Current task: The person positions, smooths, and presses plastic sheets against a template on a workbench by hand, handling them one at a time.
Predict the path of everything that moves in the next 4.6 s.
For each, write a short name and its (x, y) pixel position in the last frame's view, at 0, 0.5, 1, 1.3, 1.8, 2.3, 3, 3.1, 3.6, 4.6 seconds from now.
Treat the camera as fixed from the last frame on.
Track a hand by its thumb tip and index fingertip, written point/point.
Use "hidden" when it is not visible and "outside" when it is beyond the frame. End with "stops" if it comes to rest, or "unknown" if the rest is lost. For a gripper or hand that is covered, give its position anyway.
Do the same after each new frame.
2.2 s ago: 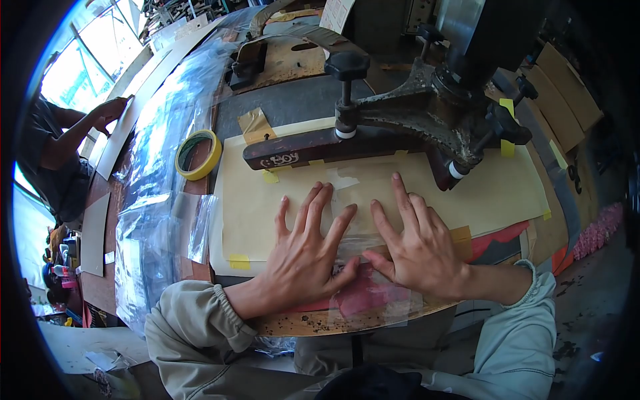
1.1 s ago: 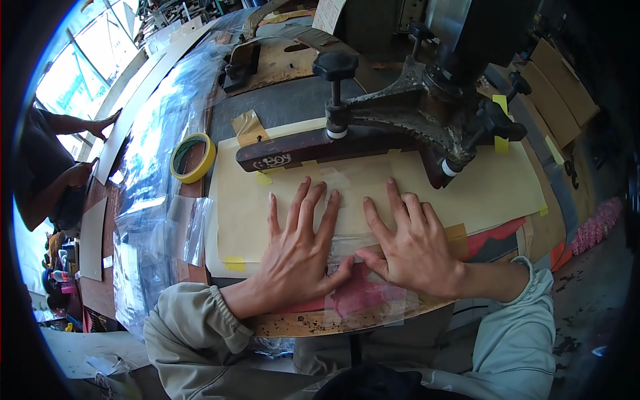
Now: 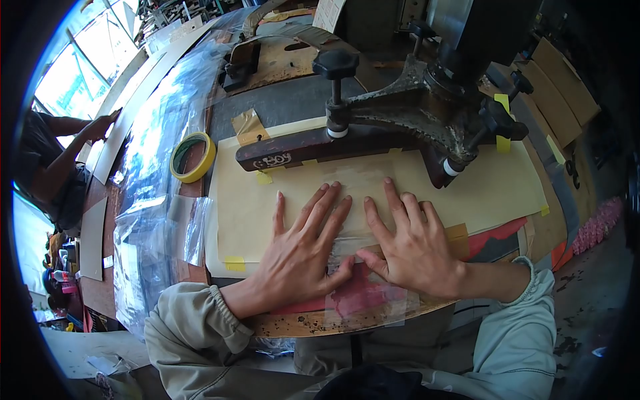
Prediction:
clear plastic sheet: (363, 250) (363, 249) (370, 240) (367, 237) (365, 239) (365, 239) (365, 239) (364, 239) (363, 238) (360, 236)
left hand: (349, 260)/(345, 199) (347, 259)/(346, 203) (350, 244)/(350, 191) unknown
right hand: (361, 252)/(371, 201) (359, 252)/(370, 200) (359, 237)/(370, 190) (358, 234)/(369, 184) (361, 231)/(372, 186) (364, 228)/(373, 187) (365, 228)/(372, 184) (364, 227)/(372, 184) (361, 216)/(370, 176) (357, 214)/(373, 178)

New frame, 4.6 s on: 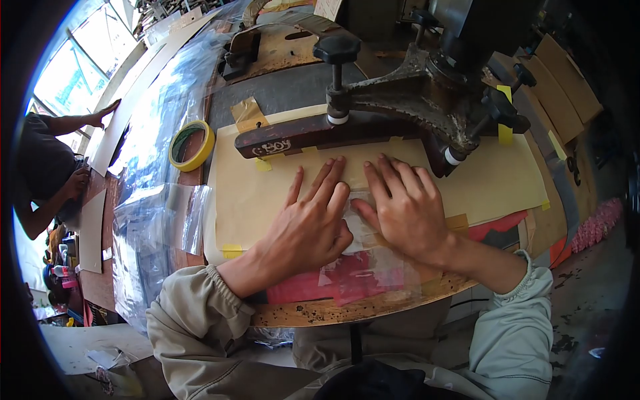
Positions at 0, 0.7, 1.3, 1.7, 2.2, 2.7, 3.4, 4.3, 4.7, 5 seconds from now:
left hand: (340, 224)/(338, 191) (337, 223)/(339, 191) (337, 221)/(338, 190) (340, 222)/(338, 190) (340, 224)/(341, 189) (347, 239)/(356, 210) (348, 246)/(357, 215) (348, 241)/(357, 216) (349, 233)/(357, 219) (349, 232)/(357, 218)
right hand: (357, 202)/(373, 166) (358, 201)/(373, 166) (358, 200)/(372, 166) (358, 200)/(371, 166) (359, 200)/(372, 167) (365, 203)/(372, 188) (367, 208)/(373, 197) stops

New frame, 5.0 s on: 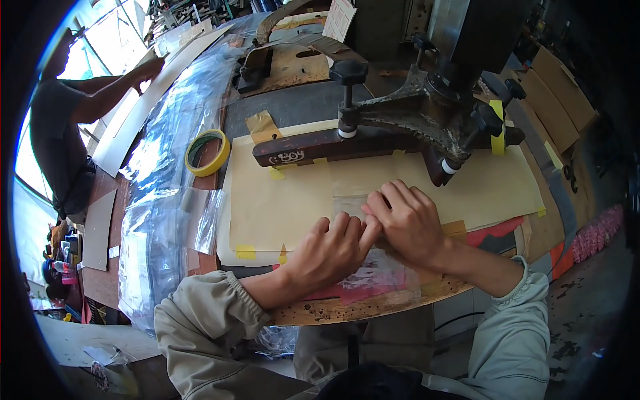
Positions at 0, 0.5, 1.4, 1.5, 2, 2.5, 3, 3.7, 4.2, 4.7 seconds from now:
clear plastic sheet: (368, 239) (368, 239) (366, 240) (368, 241) (365, 286) (370, 286) (382, 283) (381, 261) stops
left hand: (355, 237)/(363, 223) (356, 237)/(364, 222) (349, 231)/(348, 208) (353, 235)/(351, 205) (356, 274)/(358, 247) (357, 266)/(349, 220) (362, 267)/(361, 205) (351, 249)/(349, 196) (351, 243)/(359, 213) (351, 242)/(355, 221)
right hand: (374, 214)/(378, 203) (372, 211)/(379, 205) (368, 213)/(370, 193) (368, 215)/(371, 194) (370, 264)/(369, 234) (384, 328)/(373, 298) (423, 278)/(414, 269) (369, 228)/(370, 211) (372, 230)/(370, 213) (370, 231)/(373, 221)

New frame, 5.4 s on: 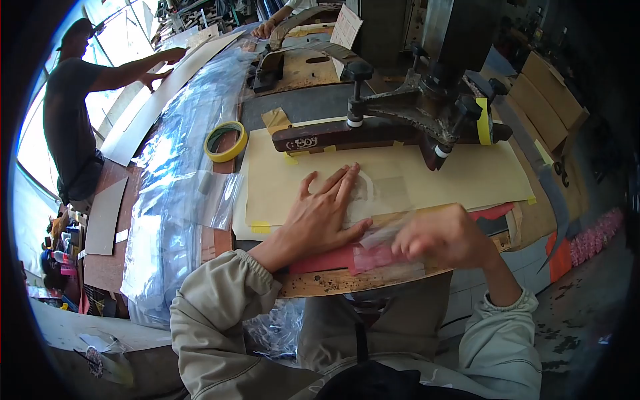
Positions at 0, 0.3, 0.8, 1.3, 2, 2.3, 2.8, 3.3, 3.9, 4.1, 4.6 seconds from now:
clear plastic sheet: (382, 226) (379, 224) (378, 225) (381, 225) (382, 222) (381, 221) (383, 220) (382, 215) stops
left hand: (369, 223)/(350, 165) (364, 216)/(343, 161) (345, 202)/(332, 154) (351, 203)/(342, 163) (357, 211)/(354, 187) (360, 211)/(351, 183) (361, 212)/(349, 180) (354, 208)/(349, 176) (355, 205)/(353, 177) stops
right hand: (402, 248)/(406, 237) (371, 231)/(381, 203) (375, 232)/(382, 204) (377, 232)/(381, 204) (375, 216)/(381, 184) (373, 211)/(378, 181) (371, 201)/(377, 173) (368, 194)/(375, 168) (366, 194)/(376, 171) stops

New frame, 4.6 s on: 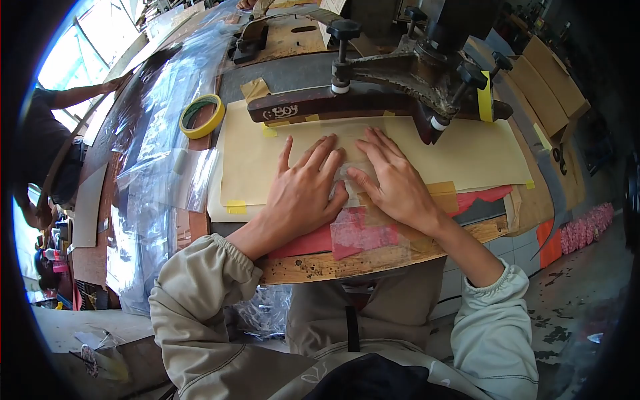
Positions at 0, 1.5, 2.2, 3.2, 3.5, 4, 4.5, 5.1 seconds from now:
left hand: (338, 184)/(337, 154) (329, 173)/(336, 145) (347, 191)/(353, 168) (347, 190)/(333, 138) (336, 178)/(310, 120) (322, 170)/(303, 120) (326, 168)/(307, 104) (327, 172)/(320, 122)
right hand: (350, 173)/(364, 140) (354, 173)/(362, 141) (358, 176)/(362, 140) (358, 175)/(367, 144) (362, 174)/(375, 135) (365, 169)/(380, 122) (369, 168)/(383, 121) (368, 169)/(378, 126)

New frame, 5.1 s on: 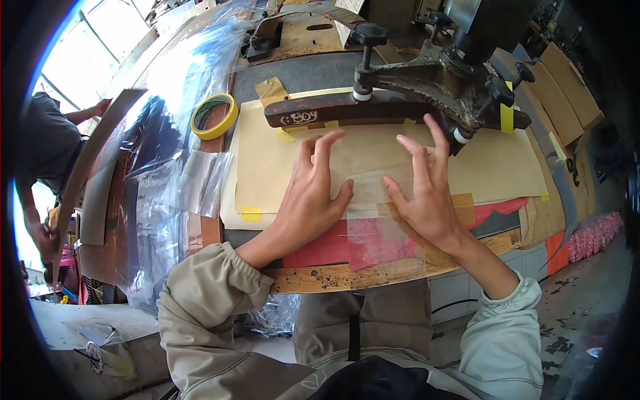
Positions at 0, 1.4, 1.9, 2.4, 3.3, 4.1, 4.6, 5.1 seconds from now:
clear plastic sheet: (382, 203) (383, 203) (383, 204) (383, 204) (383, 203) (384, 202) (387, 216) (388, 215)
left hand: (346, 181)/(340, 130) (356, 196)/(365, 170) (356, 196)/(365, 172) unknown
right hand: (388, 179)/(401, 136) (384, 185)/(389, 164) unknown

